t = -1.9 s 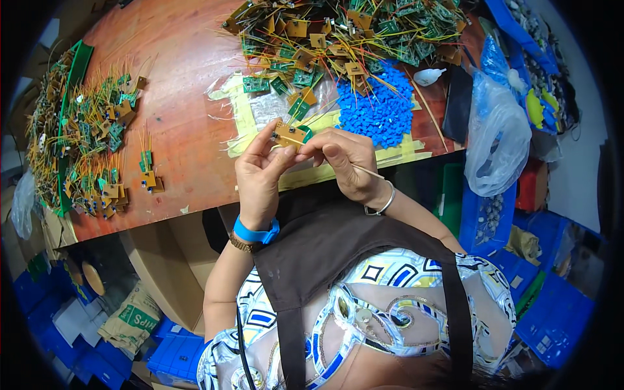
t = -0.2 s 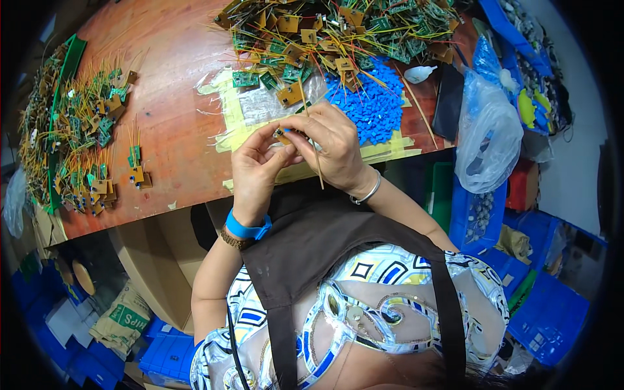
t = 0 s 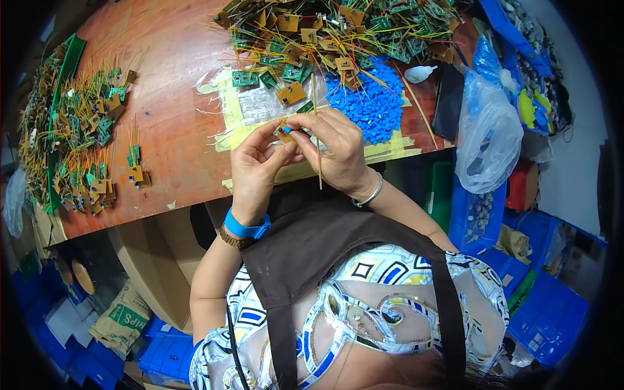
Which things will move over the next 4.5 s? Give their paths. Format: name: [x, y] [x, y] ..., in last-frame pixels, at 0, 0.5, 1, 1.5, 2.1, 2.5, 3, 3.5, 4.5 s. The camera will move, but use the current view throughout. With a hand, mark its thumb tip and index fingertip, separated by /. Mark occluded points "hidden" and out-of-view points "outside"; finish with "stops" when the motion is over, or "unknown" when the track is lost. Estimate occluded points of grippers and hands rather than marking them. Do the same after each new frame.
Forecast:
thin wooden stick: [318, 146] [317, 147] [322, 156] [334, 147] [344, 153] [327, 148] [319, 149] [318, 153] [330, 122]
brown circuit board with wires: [286, 135] [286, 136] [208, 143] [144, 170] stops
brown circuit board with wires: hidden hidden hidden hidden [215, 124] [230, 122] [276, 130] stops
left hand: [291, 142]/[286, 118] [293, 142]/[292, 120] [199, 142]/[203, 127] [203, 125]/[198, 108] [212, 123]/[209, 108] [218, 124]/[213, 109] [272, 142]/[263, 118] stops
right hand: [298, 134]/[295, 120] [297, 133]/[295, 121] [296, 134]/[291, 120] [311, 134]/[309, 119] [325, 142]/[308, 126] [315, 138]/[309, 139] [320, 137]/[295, 142] [306, 149]/[295, 142] [324, 130]/[320, 121]

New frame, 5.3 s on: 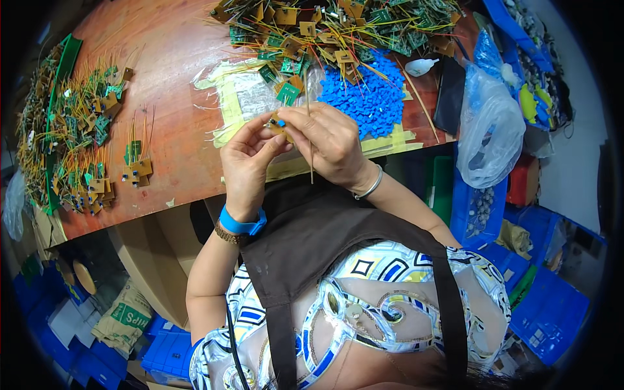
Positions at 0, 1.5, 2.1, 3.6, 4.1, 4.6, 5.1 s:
thin wooden stick: [310, 138] [340, 131] [346, 149] [348, 149] [328, 114] [309, 146] [310, 143]
brown circuit board with wires: [279, 126] [131, 170] stops
brown circuit board with wires: [292, 87] [292, 87] [231, 100] [271, 127] [269, 127] [277, 134] [279, 135]
left hand: [283, 136]/[277, 113] [127, 165]/[114, 160] [233, 97]/[231, 92] [267, 140]/[260, 114] [266, 136]/[260, 114] [281, 142]/[276, 118] [284, 143]/[280, 118]
right hand: [291, 128]/[285, 113] [316, 118]/[314, 104] [321, 137]/[309, 118] [318, 136]/[308, 132] [319, 107]/[315, 97] [289, 132]/[285, 122] [289, 131]/[287, 123]

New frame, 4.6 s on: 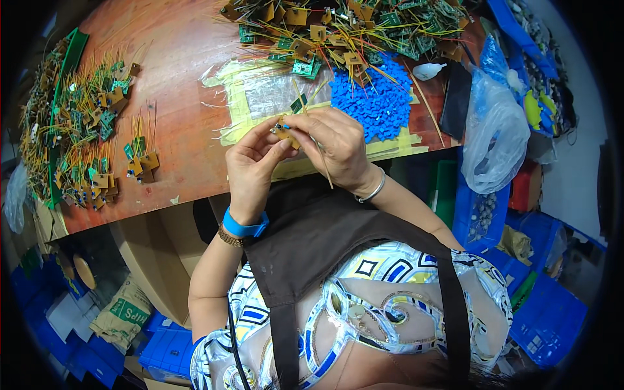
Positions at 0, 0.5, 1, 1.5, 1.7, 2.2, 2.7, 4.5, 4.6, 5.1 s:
thin wooden stick: [317, 146] [318, 143] [308, 151] [342, 135] [354, 114] [354, 73] [295, 43] [347, 146] [344, 146] [299, 116]
brown circuit board with wires: [286, 134] [287, 135] [277, 142] [146, 164] stops
brown circuit board with wires: hidden hidden hidden hidden hidden hidden hidden [233, 107] [242, 116] [258, 117]
green circuit board with wires: [305, 68] [305, 68] [305, 68] [305, 68] [305, 68] [276, 79] [247, 91] [231, 117] stops
brown circuit board with wires: hidden hidden hidden hidden hidden hidden [278, 69] [290, 85] [290, 85] [282, 78]
left hand: [288, 142]/[284, 117] [291, 143]/[288, 118] [273, 135]/[279, 124] [142, 165]/[133, 158] [220, 116]/[211, 95] [282, 73]/[296, 54] [245, 112]/[242, 94] [225, 124]/[234, 115] [232, 124]/[239, 114] [249, 124]/[246, 105]
right hand: [297, 132]/[293, 122] [296, 131]/[296, 123] [289, 138]/[286, 130] [320, 118]/[319, 105] [334, 95]/[333, 78] [349, 67]/[355, 39] [294, 56]/[285, 33] [332, 137]/[316, 126] [321, 135]/[310, 123] [265, 123]/[275, 85]

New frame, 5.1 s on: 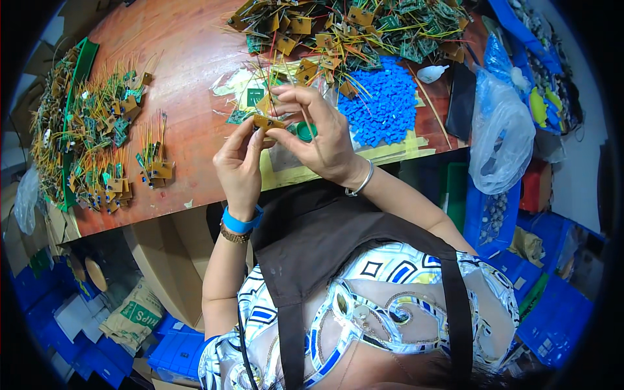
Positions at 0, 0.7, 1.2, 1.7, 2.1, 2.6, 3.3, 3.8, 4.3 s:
thin wooden stick: [307, 122] [297, 71] [345, 147] [341, 151] [333, 150] [379, 159] [343, 125] [321, 152] [328, 151]
brown circuit board with wires: [268, 124] [229, 128] [267, 124] [287, 132] [294, 134] [283, 134] [285, 133] [292, 134] [295, 135]
left hand: [260, 131]/[257, 113] [224, 135]/[217, 118] [260, 128]/[255, 110] [282, 139]/[275, 119] [288, 142]/[283, 122] [282, 141]/[274, 119] [283, 140]/[277, 119] [297, 145]/[294, 124] [297, 145]/[295, 125]
right hand: [275, 130]/[283, 93] [285, 82]/[292, 65] [335, 134]/[323, 139] [345, 140]/[318, 148] [332, 136]/[311, 146] [346, 139]/[339, 131] [337, 126]/[334, 115] [307, 149]/[302, 139] [309, 141]/[308, 131]

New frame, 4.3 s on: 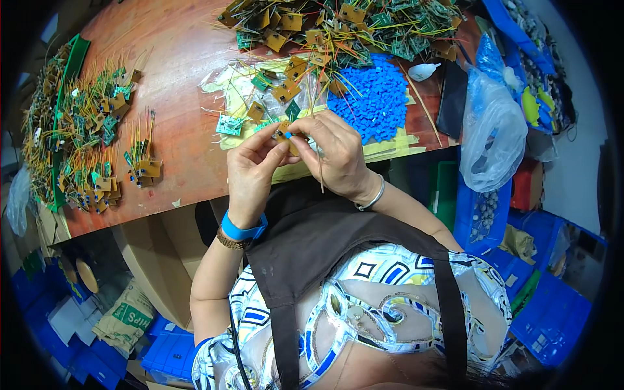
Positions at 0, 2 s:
thin wooden stick: [318, 148] [325, 133]
brown circuit board with wires: [284, 133] [132, 171]
left hand: [286, 143]/[284, 123] [132, 177]/[119, 166]

